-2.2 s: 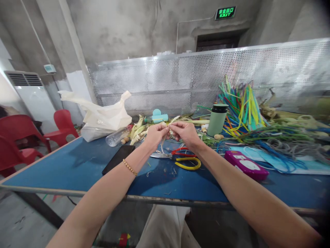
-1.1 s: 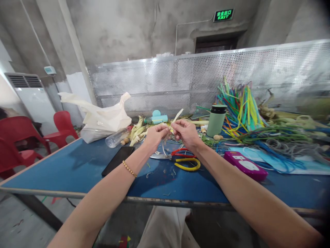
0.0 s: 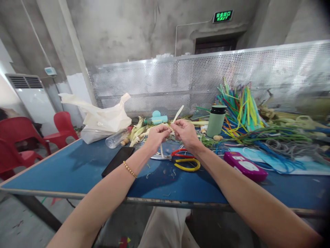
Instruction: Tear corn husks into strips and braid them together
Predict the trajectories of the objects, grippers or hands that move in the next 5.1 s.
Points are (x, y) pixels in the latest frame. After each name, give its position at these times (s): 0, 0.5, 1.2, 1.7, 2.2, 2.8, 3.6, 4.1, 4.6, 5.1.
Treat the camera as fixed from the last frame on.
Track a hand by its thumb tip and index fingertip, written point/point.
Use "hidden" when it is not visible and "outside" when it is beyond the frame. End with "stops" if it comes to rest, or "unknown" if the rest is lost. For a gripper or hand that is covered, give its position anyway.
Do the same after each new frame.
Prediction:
pale corn husk strip braid: (170, 128) (170, 127) (171, 129) (170, 134) (169, 136) (161, 131) (162, 131) (164, 132) (173, 136) (172, 134)
left hand: (174, 131)/(171, 133) (172, 128)/(171, 132) (173, 131)/(170, 135) (173, 139)/(173, 141) (168, 132)/(169, 131) (158, 118)/(163, 120) (164, 126)/(164, 132) (163, 122)/(166, 129) (175, 136)/(175, 140) (178, 142)/(174, 146)
right hand: (171, 124)/(174, 126) (171, 124)/(174, 126) (173, 124)/(175, 128) (169, 130)/(169, 133) (175, 123)/(173, 125) (162, 141)/(164, 145) (164, 131)/(164, 131) (166, 133)/(166, 136) (174, 127)/(176, 134) (170, 128)/(169, 130)

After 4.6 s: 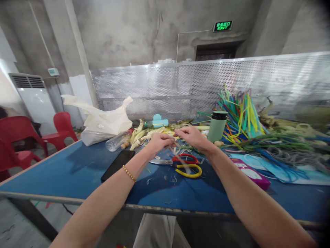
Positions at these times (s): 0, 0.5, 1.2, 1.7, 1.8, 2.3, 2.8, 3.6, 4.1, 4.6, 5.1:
pale corn husk strip braid: (174, 141) (174, 139) (167, 140) (162, 138) (163, 139) (175, 138) (174, 140) (169, 139) (168, 138) (169, 138) (166, 136)
left hand: (176, 141)/(176, 145) (179, 147)/(176, 151) (168, 133)/(168, 135) (165, 131)/(165, 132) (168, 133)/(167, 135) (179, 146)/(178, 151) (178, 146)/(175, 152) (168, 135)/(170, 136) (169, 138)/(172, 137) (171, 135)/(173, 135) (167, 132)/(167, 132)
right hand: (176, 132)/(178, 139) (172, 133)/(171, 135) (170, 136)/(169, 138) (166, 148)/(157, 149) (170, 138)/(163, 137) (173, 135)/(174, 134) (173, 134)/(174, 134) (171, 137)/(169, 137) (170, 137)/(170, 137) (172, 136)/(171, 137) (179, 128)/(173, 129)

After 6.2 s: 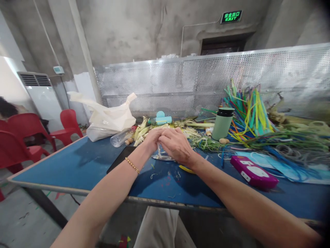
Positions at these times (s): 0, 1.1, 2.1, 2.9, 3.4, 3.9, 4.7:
pale corn husk strip braid: (159, 143) (174, 134) (171, 132) (171, 137) (173, 136) (173, 136) (171, 140)
left hand: (168, 134)/(168, 132) (175, 134)/(172, 136) (171, 132)/(169, 133) (173, 138)/(170, 139) (176, 140)/(172, 141) (176, 139)/(172, 141) (173, 143)/(167, 144)
right hand: (160, 142)/(162, 144) (177, 130)/(179, 131) (173, 133)/(175, 133) (175, 132)/(175, 134) (174, 136)/(176, 137) (173, 137)/(176, 138) (179, 142)/(180, 142)

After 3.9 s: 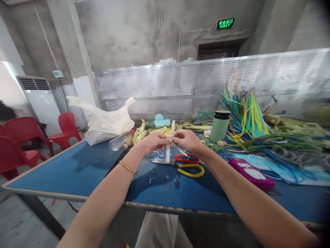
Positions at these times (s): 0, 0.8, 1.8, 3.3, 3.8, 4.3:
right hand: (171, 140)/(174, 141) (177, 145)/(178, 145) (181, 142)/(177, 143) (174, 138)/(176, 142) stops

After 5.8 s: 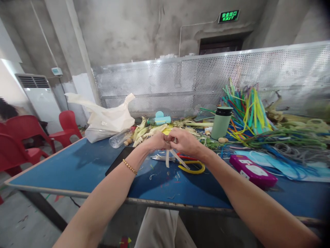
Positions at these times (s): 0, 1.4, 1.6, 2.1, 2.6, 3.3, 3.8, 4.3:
pale corn husk strip braid: (169, 142) (175, 136) (176, 135) (172, 133) stops
left hand: (171, 148)/(169, 148) (178, 138)/(176, 139) (178, 138)/(177, 137) (175, 134)/(173, 132) (175, 134)/(174, 133) (175, 133)/(173, 133) stops
right hand: (172, 142)/(170, 144) (174, 130)/(178, 132) (176, 128)/(179, 131) (174, 132)/(175, 132) (173, 132)/(176, 133) (174, 133)/(177, 134) (175, 134)/(175, 135) (175, 128)/(175, 130)

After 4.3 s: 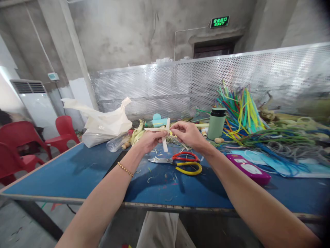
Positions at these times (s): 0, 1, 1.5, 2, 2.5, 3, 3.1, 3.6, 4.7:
pale corn husk strip braid: (168, 133) (168, 141) (168, 137) (166, 132) (166, 134) (168, 131) stops
left hand: (169, 133)/(167, 134) (174, 146)/(171, 146) (174, 140)/(170, 143) (169, 131)/(168, 133) (166, 129)/(164, 132) (168, 130)/(167, 130) (167, 128)/(166, 128) (169, 132)/(171, 130) (168, 130)/(168, 132)
right hand: (171, 130)/(171, 132) (168, 138)/(168, 139) (174, 126)/(173, 128) (167, 135)/(169, 141) (166, 137)/(171, 139) (166, 130)/(170, 134) (167, 129)/(171, 134) (167, 131)/(173, 135) (172, 126)/(175, 132)

